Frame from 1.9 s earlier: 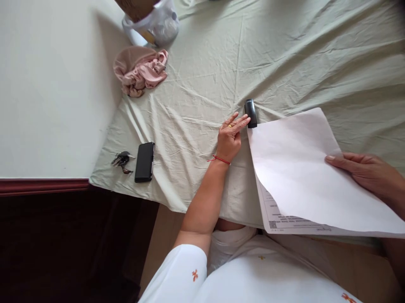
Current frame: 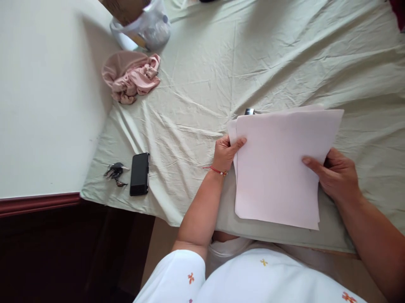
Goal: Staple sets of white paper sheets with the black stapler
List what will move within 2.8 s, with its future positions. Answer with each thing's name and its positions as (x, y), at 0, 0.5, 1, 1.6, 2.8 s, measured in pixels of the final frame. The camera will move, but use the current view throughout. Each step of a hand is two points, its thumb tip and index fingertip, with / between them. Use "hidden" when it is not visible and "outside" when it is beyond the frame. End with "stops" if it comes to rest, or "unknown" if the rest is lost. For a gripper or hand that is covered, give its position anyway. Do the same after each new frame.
left hand: (245, 137)/(243, 138) (238, 134)/(238, 137) (229, 129)/(236, 134) (238, 134)/(237, 135) (238, 135)/(237, 135)
right hand: (302, 159)/(306, 152) (306, 155)/(306, 147) (308, 156)/(307, 149) (309, 155)/(309, 148) (316, 152)/(321, 147)

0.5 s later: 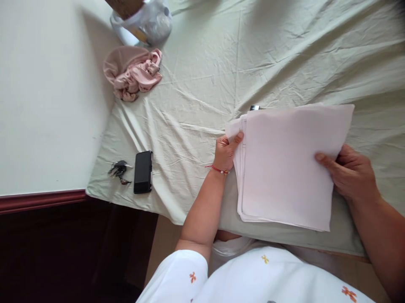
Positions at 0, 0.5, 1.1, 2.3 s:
left hand: (244, 132)/(243, 136) (234, 127)/(240, 132) (243, 132)/(242, 133) (243, 134)/(242, 133)
right hand: (314, 155)/(314, 147) (316, 156)/(315, 148) (317, 155)/(317, 148) (325, 152)/(331, 147)

